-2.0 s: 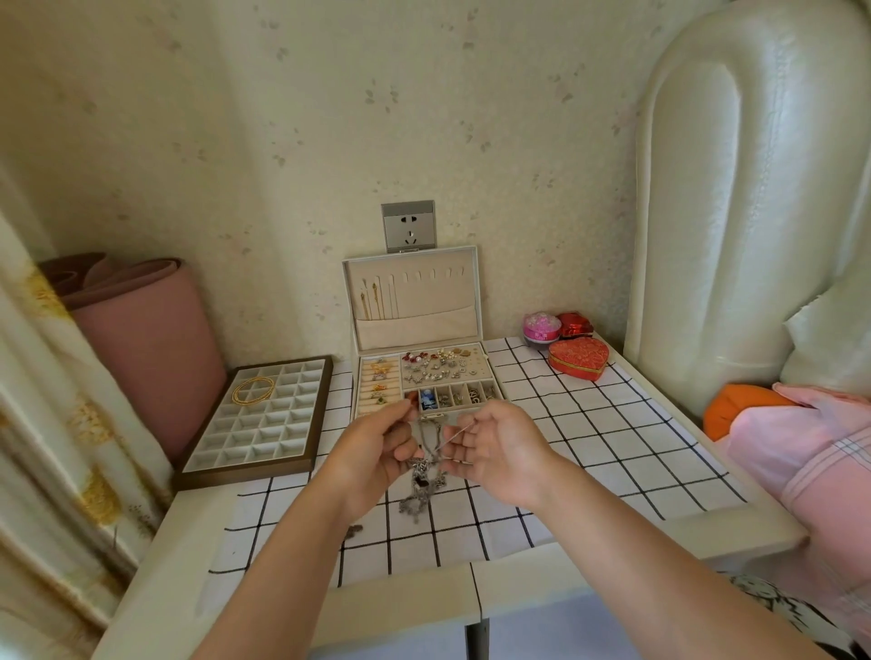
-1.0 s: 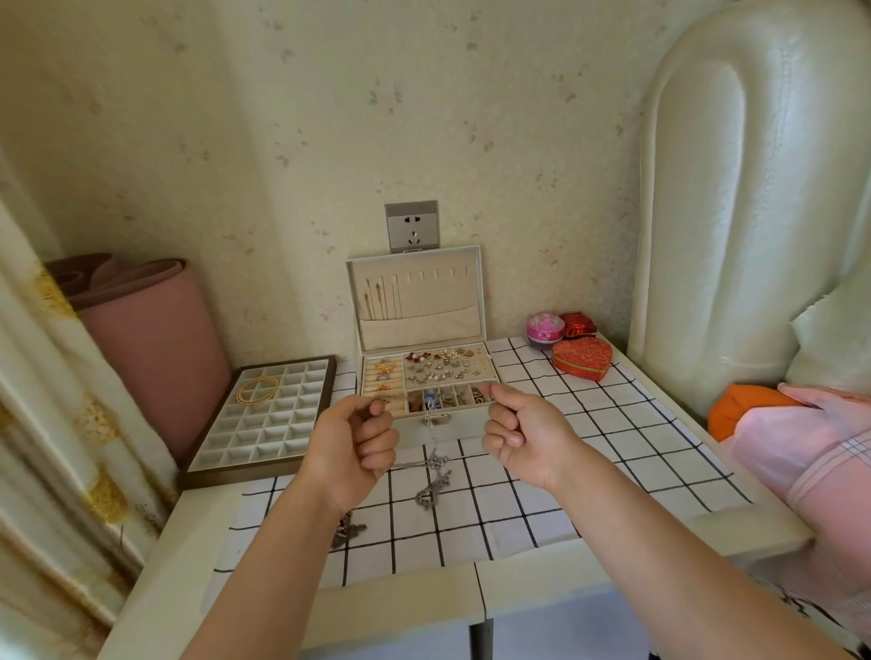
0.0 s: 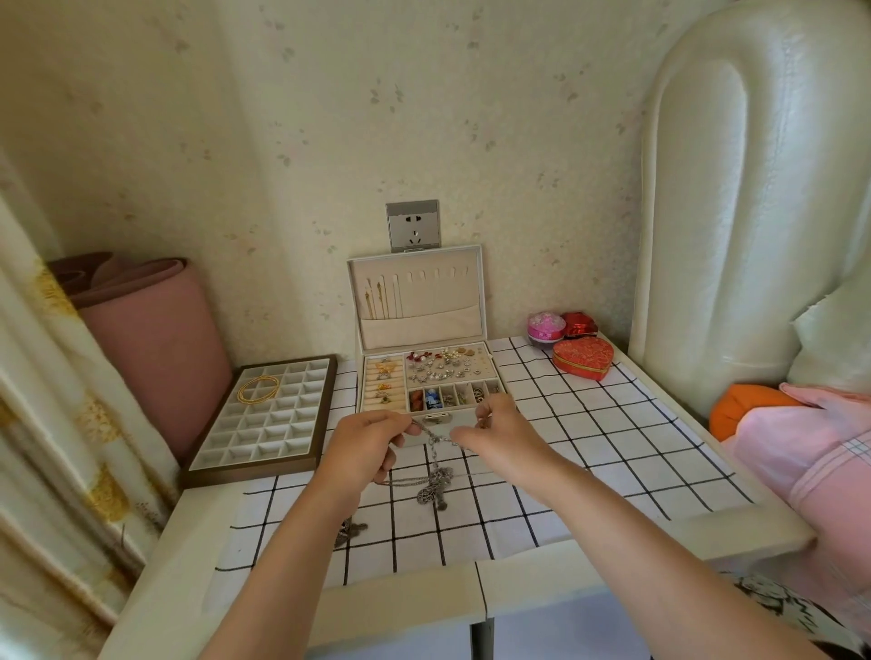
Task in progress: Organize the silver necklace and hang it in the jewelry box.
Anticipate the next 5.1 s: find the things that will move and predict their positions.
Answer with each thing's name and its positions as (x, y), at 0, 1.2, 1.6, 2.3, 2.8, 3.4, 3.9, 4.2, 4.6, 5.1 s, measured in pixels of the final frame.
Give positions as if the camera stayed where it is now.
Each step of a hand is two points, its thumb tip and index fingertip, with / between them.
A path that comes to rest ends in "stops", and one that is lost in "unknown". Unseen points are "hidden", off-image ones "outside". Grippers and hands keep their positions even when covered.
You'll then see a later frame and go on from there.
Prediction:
tangled silver necklace: (435, 474) (432, 442) (451, 470) (457, 463) (458, 450) (446, 459) (468, 469) (468, 471) (480, 498) (481, 499)
left hand: (406, 419)/(419, 433) (403, 424)/(409, 436) (423, 432)/(437, 447) (428, 456)/(443, 469) (447, 443)/(453, 438) (402, 426)/(432, 424) (399, 416)/(404, 408) (393, 432)/(395, 400) (395, 479)/(422, 454) (467, 472)/(476, 461)
right hand: (455, 433)/(474, 421) (507, 371)/(495, 384) (468, 412)/(473, 392) (471, 439)/(471, 448) (469, 425)/(465, 432) (466, 428)/(457, 437) (492, 412)/(486, 427) (486, 453)/(527, 465) (533, 484)/(541, 486) (498, 489)/(482, 487)

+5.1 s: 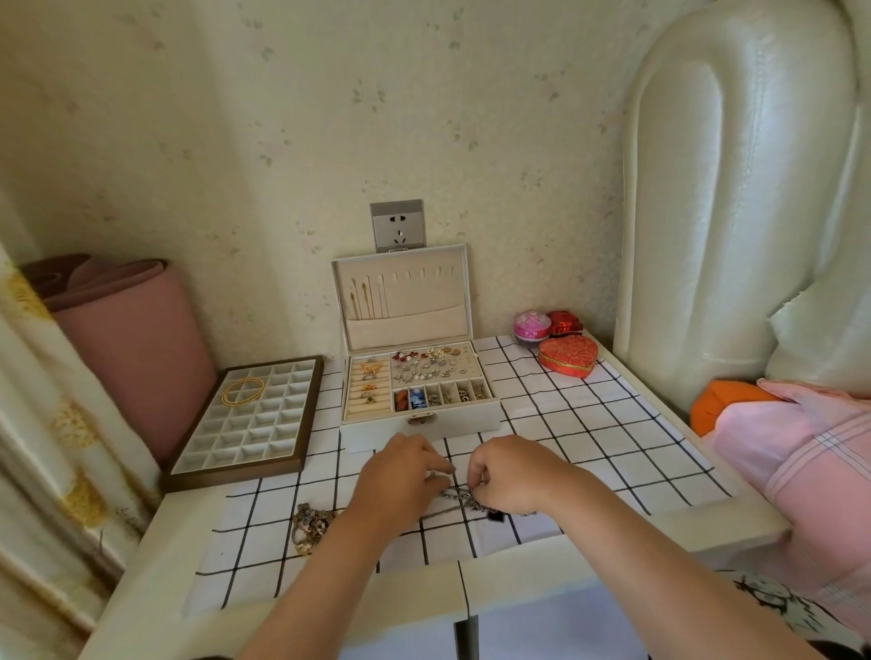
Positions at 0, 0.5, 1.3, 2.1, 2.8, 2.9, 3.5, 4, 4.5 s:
tangled silver necklace: (464, 498) (464, 490) (465, 477) (485, 490) (486, 509) (487, 511) (494, 472) (470, 473) (453, 468)
left hand: (451, 471)/(459, 460) (437, 441)/(444, 450) (435, 467)/(450, 451) (459, 477)/(473, 484) (455, 469)/(456, 465) (452, 467)/(459, 453) (420, 445)/(430, 453) (431, 463)/(422, 460) (442, 457)/(444, 466)
right hand: (481, 487)/(465, 485) (473, 500)/(470, 488) (485, 469)/(475, 448) (498, 463)/(494, 463) (495, 483)/(508, 489) (493, 472)/(511, 480) (518, 391)/(526, 423) (490, 452)/(489, 449) (462, 467)/(455, 469)

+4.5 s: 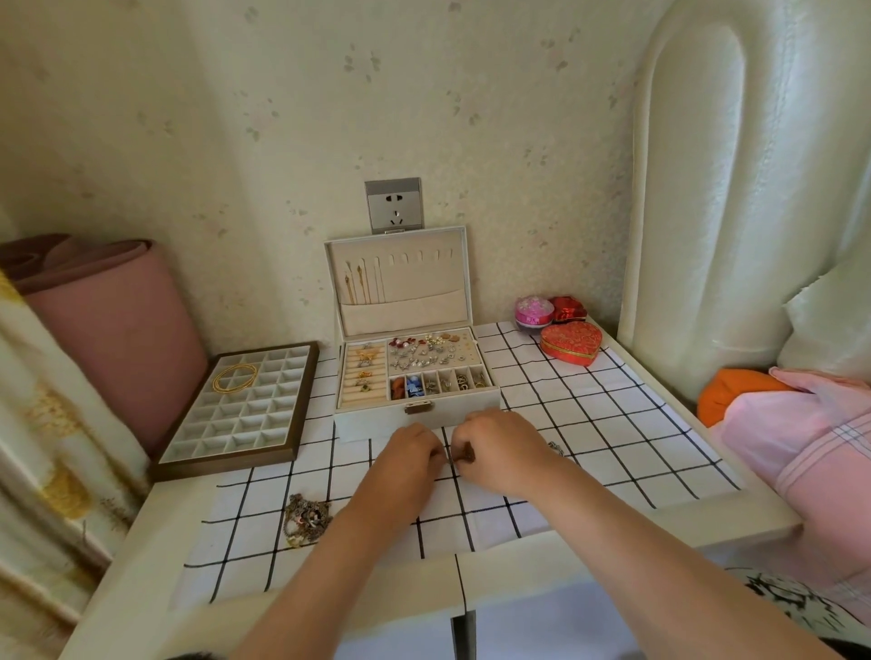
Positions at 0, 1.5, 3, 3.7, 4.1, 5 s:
tangled silver necklace: (450, 459) (440, 472) (423, 464) (443, 438) (445, 456) (419, 473)
left hand: (440, 447)/(442, 456) (416, 452)/(421, 457) (410, 442)/(415, 450) (443, 473)/(438, 457) (424, 469)/(424, 429) (444, 503)/(438, 473)
right hand: (460, 458)/(453, 459) (479, 434)/(468, 420) (427, 435)/(442, 453) (441, 391)/(434, 414) (421, 427)/(432, 432) (419, 476)/(414, 471)

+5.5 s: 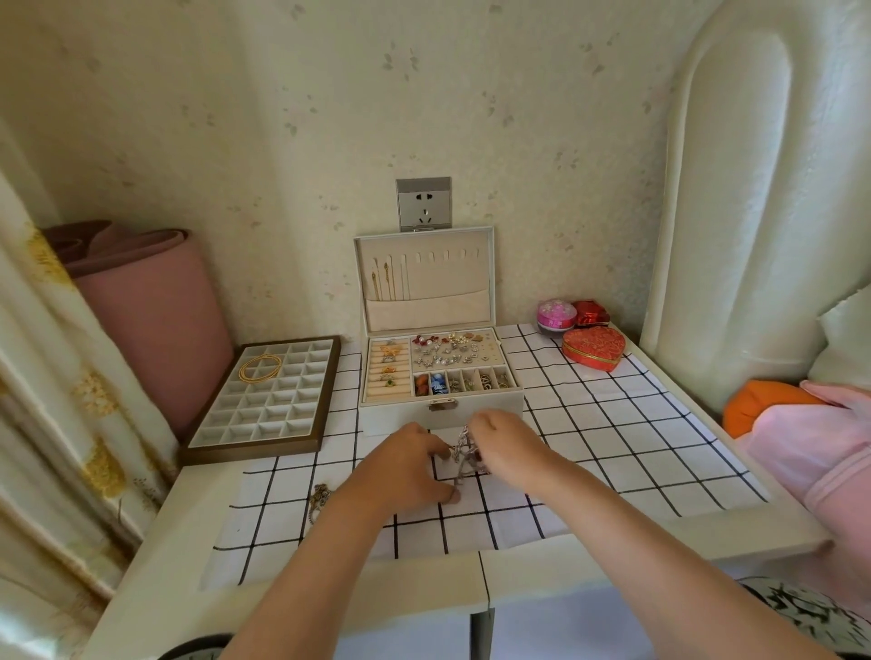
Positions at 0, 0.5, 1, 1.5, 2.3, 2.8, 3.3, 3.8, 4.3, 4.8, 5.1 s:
tangled silver necklace: (463, 453) (491, 463) (456, 463) (476, 445) (446, 511) (478, 469) (445, 478) (414, 492) (418, 495) stops
left hand: (462, 493)/(451, 451) (447, 462)/(430, 472) (434, 427)/(436, 445) (425, 427)/(428, 439) (483, 457)/(500, 481) (460, 457)/(479, 406) (446, 426)/(458, 443) (448, 436)/(460, 437) (463, 454)/(463, 443) (462, 442)/(458, 425) (472, 439)/(478, 432)
right hand: (474, 416)/(480, 448) (516, 418)/(527, 446) (456, 463)/(453, 454) (469, 410)/(452, 424) (457, 428)/(478, 469) (473, 426)/(474, 449) (466, 411)/(477, 441) (468, 443)/(462, 435) (481, 444)/(476, 439) (475, 440)/(468, 438) (474, 424)/(469, 417)

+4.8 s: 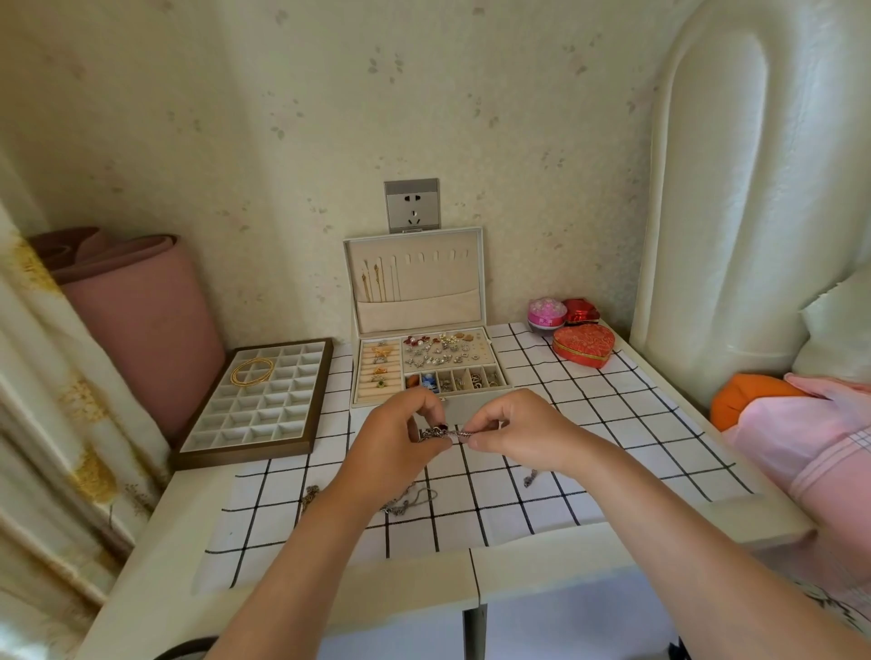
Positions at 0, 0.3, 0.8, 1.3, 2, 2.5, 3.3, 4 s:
tangled silver necklace: (412, 493) (411, 496) (440, 479) (436, 477) (408, 490) (412, 495) (418, 487) (420, 486)
left hand: (451, 441)/(446, 423) (461, 437)/(467, 431) (448, 423)/(463, 423) (443, 419)/(457, 419) (424, 418)/(439, 437) (433, 417)/(450, 429) (429, 420)/(443, 421) (434, 411)/(442, 420)
right hand: (464, 438)/(457, 437) (463, 423)/(457, 416) (475, 420)/(464, 428) (449, 415)/(447, 419) (479, 396)/(467, 421) (477, 435)/(482, 450) (483, 401)/(474, 403) (461, 429)/(469, 438)

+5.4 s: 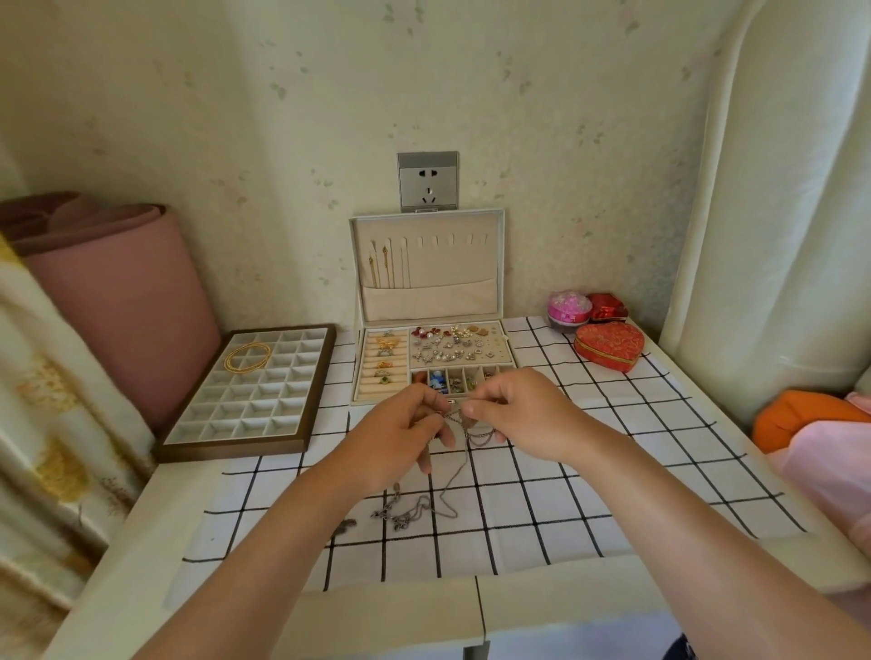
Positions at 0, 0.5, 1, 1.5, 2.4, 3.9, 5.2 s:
tangled silver necklace: (438, 487) (446, 467) (450, 455) (450, 448) (455, 463) (457, 455) (435, 465)
left hand: (438, 416)/(450, 412) (448, 427)/(448, 416) (437, 410)/(444, 428) (415, 400)/(426, 420) (454, 414)/(423, 418) (443, 413)/(469, 410) (435, 447)/(421, 449)
right hand: (460, 404)/(461, 420) (473, 390)/(468, 425) (479, 373)/(499, 407) (479, 380)/(507, 410) (459, 424)/(475, 388) (490, 370)/(476, 401) (514, 408)/(544, 449)

